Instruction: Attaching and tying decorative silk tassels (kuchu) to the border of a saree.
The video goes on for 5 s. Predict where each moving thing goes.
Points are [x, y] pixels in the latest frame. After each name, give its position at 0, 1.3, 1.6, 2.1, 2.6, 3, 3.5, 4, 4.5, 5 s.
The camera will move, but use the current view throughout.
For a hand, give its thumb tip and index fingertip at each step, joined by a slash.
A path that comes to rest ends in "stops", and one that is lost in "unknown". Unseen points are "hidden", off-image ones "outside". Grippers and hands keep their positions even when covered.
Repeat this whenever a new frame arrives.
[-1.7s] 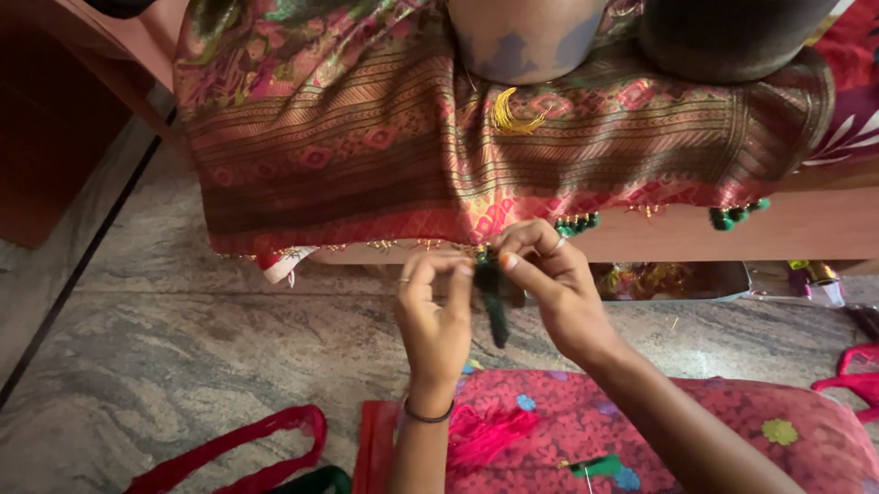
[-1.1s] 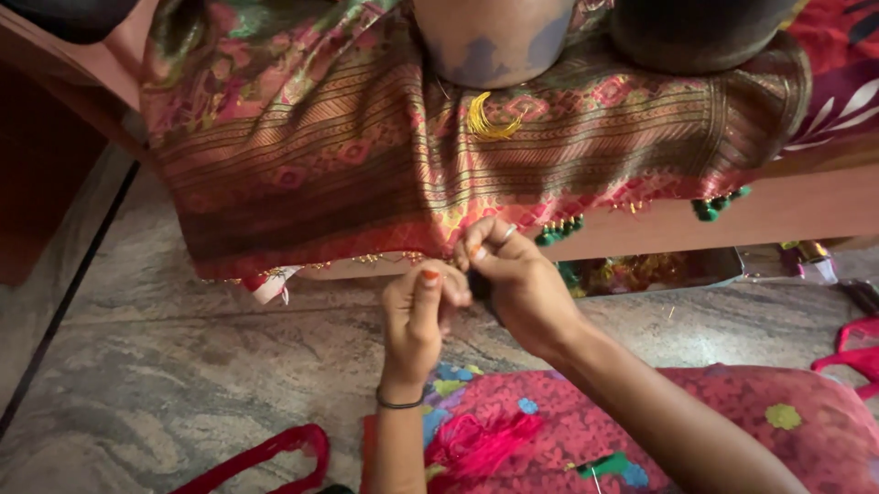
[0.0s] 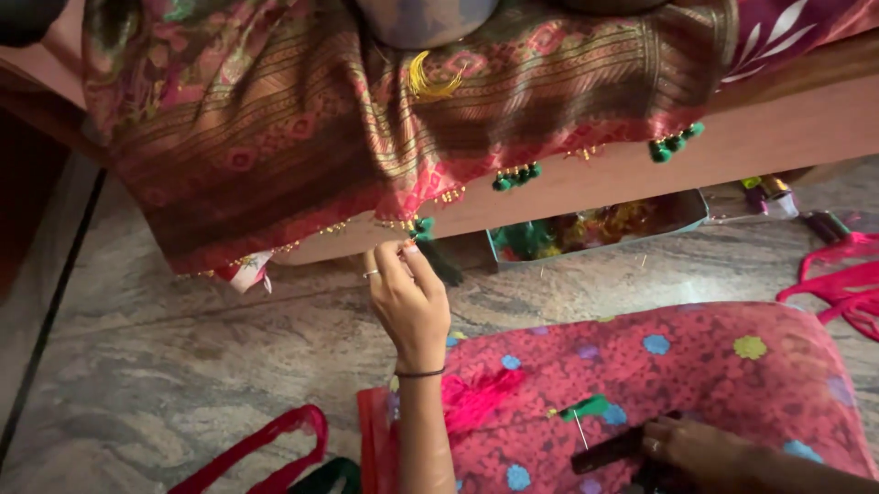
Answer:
large black-handled scissors: [625, 447] [670, 441] [576, 315] [558, 304] [572, 297] [602, 273] [608, 254] [613, 233] [554, 240] [552, 243]
dark green silk thread bundle: [438, 261] [448, 286] [448, 286] [449, 287] [449, 261] [455, 267] [464, 284] [454, 295] [451, 291] [457, 310]
red and gold patterned silk saree: [385, 117] [402, 123] [416, 113] [408, 118] [412, 117] [411, 117] [415, 121] [413, 113] stops
left hand: [415, 244]/[406, 250] [401, 260]/[403, 258] [402, 259]/[405, 257] [404, 260]/[405, 262] [417, 255]/[415, 244] [428, 249]/[429, 241] [436, 236]/[455, 228] [442, 256]/[458, 254] stops
right hand: [665, 483]/[649, 457] [696, 468]/[698, 451] [622, 365]/[622, 357] [595, 339]/[615, 343] [612, 332]/[637, 337] [644, 317]/[668, 323] [650, 313]/[677, 291] [672, 292]/[649, 222] [595, 298]/[579, 226] [591, 301]/[592, 243]

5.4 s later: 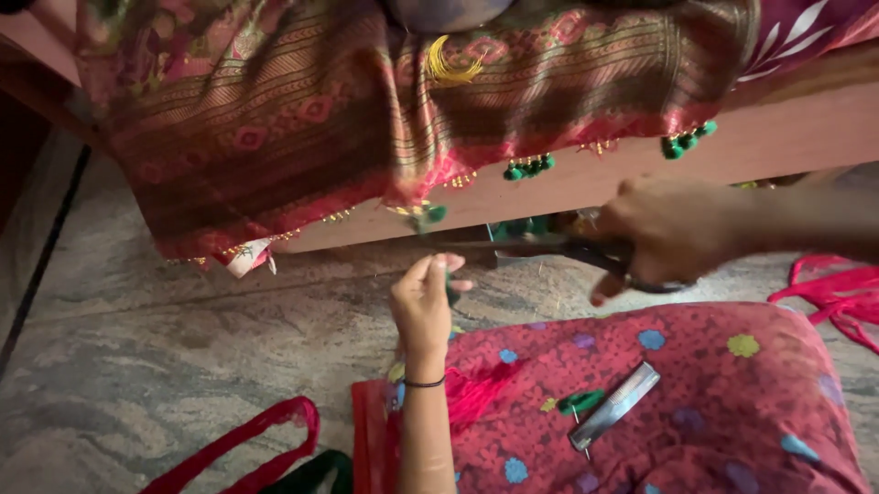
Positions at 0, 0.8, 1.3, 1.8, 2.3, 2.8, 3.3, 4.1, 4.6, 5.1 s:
large black-handled scissors: [556, 247] hidden hidden hidden hidden hidden hidden hidden hidden outside
dark green silk thread bundle: [450, 290] [584, 324] [683, 340] stops
red and gold patterned silk saree: [402, 102] [402, 102] [402, 102] [430, 107] [424, 102] [413, 101] [424, 97] [419, 97] [422, 96] [417, 101]
left hand: [436, 257]/[452, 255] [566, 285]/[591, 288] [499, 232]/[494, 244] [408, 252]/[417, 229] [436, 217]/[446, 210] [449, 192]/[449, 189] [469, 212]/[469, 197] [443, 222]/[446, 219] [437, 229]/[436, 231] [437, 222]/[432, 219]
right hand: [601, 307]/[600, 253] [606, 371]/[591, 325] [742, 395]/[729, 382] [651, 190]/[678, 171] [702, 131]/[691, 142] [800, 94]/[809, 111] [799, 98]/[795, 121] [737, 366]/[735, 364] [745, 373]/[726, 357] [752, 404]/[728, 388]

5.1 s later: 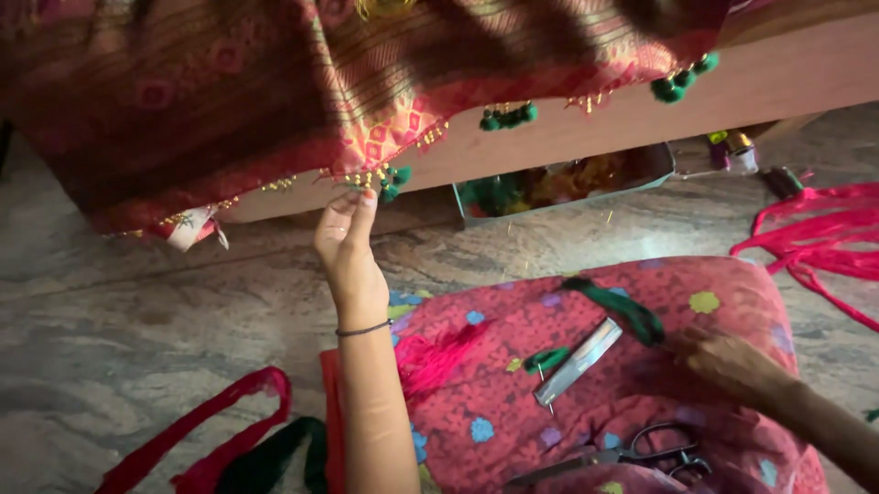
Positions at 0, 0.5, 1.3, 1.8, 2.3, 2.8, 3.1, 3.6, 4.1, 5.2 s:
dark green silk thread bundle: [621, 307] [448, 255] [400, 231] [375, 218] [350, 221] [385, 306] [428, 271] [454, 287] hidden [375, 220]
red and gold patterned silk saree: [336, 62] [345, 58] [340, 59] [338, 58] [330, 53] [328, 46] [328, 46] [329, 59] [312, 51] [317, 51]
left hand: [368, 197]/[364, 193] [370, 202]/[371, 198] [370, 211]/[363, 211] [369, 205]/[359, 205] [375, 201]/[363, 203] [435, 234]/[433, 217] [379, 211]/[379, 203] [366, 202]/[367, 199] [374, 210]/[367, 208] [378, 204]/[369, 201]
right hand: [693, 370]/[673, 355] [458, 249]/[448, 227] [385, 200]/[380, 192] [387, 202]/[385, 198] [381, 194]/[377, 184] [422, 185]/[424, 184] [467, 196]/[462, 202] [504, 225]/[502, 226] [396, 204]/[388, 194] [394, 195]/[393, 188]

